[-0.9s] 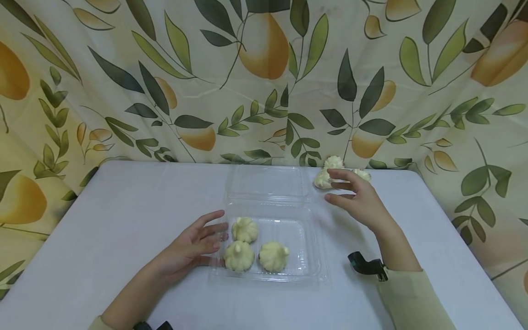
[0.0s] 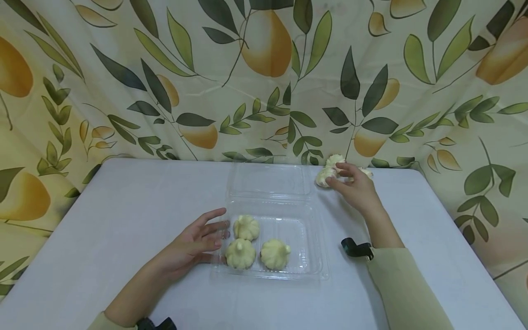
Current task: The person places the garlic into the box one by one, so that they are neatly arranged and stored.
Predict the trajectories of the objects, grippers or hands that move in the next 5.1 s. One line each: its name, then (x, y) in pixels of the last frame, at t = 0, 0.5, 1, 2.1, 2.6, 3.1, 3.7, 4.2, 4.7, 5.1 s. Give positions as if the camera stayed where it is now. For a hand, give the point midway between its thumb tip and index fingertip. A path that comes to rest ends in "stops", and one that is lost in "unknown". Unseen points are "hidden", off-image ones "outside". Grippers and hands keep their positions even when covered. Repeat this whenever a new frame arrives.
white garlic bulb: (325, 178) (324, 181) (327, 189) (333, 199) (335, 193) (332, 190) (320, 194) (311, 199) (304, 204) (298, 209)
right hand: (341, 171) (338, 176) (337, 183) (340, 194) (341, 189) (339, 185) (327, 190) (317, 196) (310, 200) (304, 207)

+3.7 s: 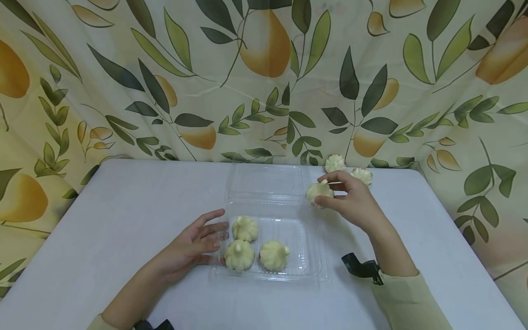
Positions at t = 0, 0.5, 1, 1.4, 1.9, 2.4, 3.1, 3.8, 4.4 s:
white garlic bulb: (319, 194) (310, 199) (303, 204) (297, 210) (292, 218) (285, 224) (275, 231) stops
right hand: (326, 191) (316, 197) (309, 201) (303, 208) (297, 216) (290, 223) (283, 231) (282, 229) (291, 220)

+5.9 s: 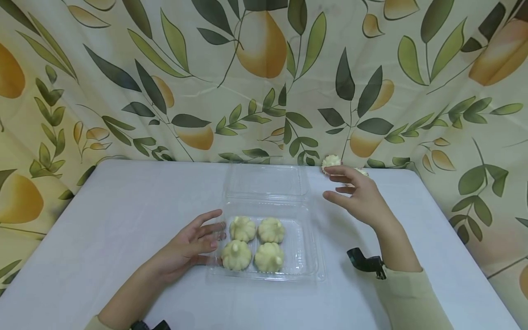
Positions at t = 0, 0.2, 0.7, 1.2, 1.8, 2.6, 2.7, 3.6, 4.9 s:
white garlic bulb: (361, 173) (361, 173) (361, 173) (361, 173) (354, 177) (351, 186) (351, 188) (346, 187) (330, 191)
right hand: (333, 182) (340, 178) (355, 172) (368, 171) (365, 169) (362, 177) (361, 178) (351, 183) (334, 188)

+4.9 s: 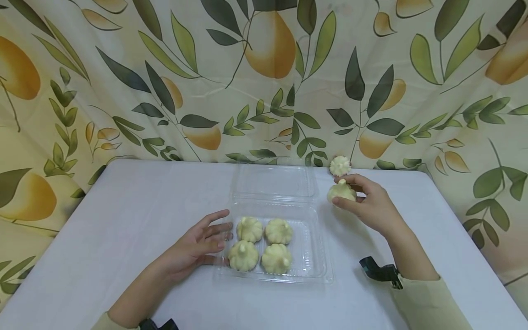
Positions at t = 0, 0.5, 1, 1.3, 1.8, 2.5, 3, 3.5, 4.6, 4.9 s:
white garlic bulb: (341, 193) (333, 196) (326, 201) (321, 204) (315, 211) (302, 225) (300, 229) (300, 230) (297, 227) (296, 226)
right hand: (343, 190) (334, 193) (326, 199) (321, 202) (313, 209) (304, 224) (301, 229) (300, 225) (303, 220) (305, 219)

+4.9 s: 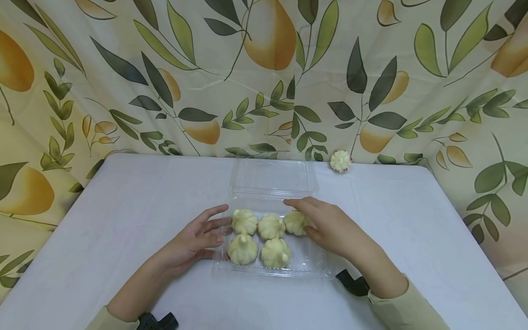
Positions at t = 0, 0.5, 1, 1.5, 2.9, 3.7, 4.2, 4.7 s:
white garlic bulb: (340, 161) (340, 161) (340, 161) (340, 161) (340, 161) (340, 163) (331, 179) (335, 191)
right hand: (305, 214) (317, 200) (340, 177) (351, 169) (354, 160) (350, 160) (349, 171) (346, 187)

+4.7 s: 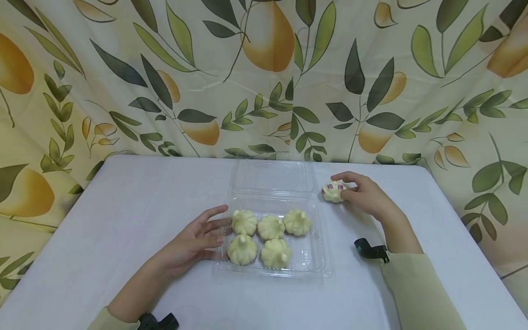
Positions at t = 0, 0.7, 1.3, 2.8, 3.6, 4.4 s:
white garlic bulb: (333, 192) (331, 202) (331, 205) (334, 204) (322, 207) (319, 216)
right hand: (345, 187) (331, 192) (333, 203) (335, 201) (325, 202) (322, 212)

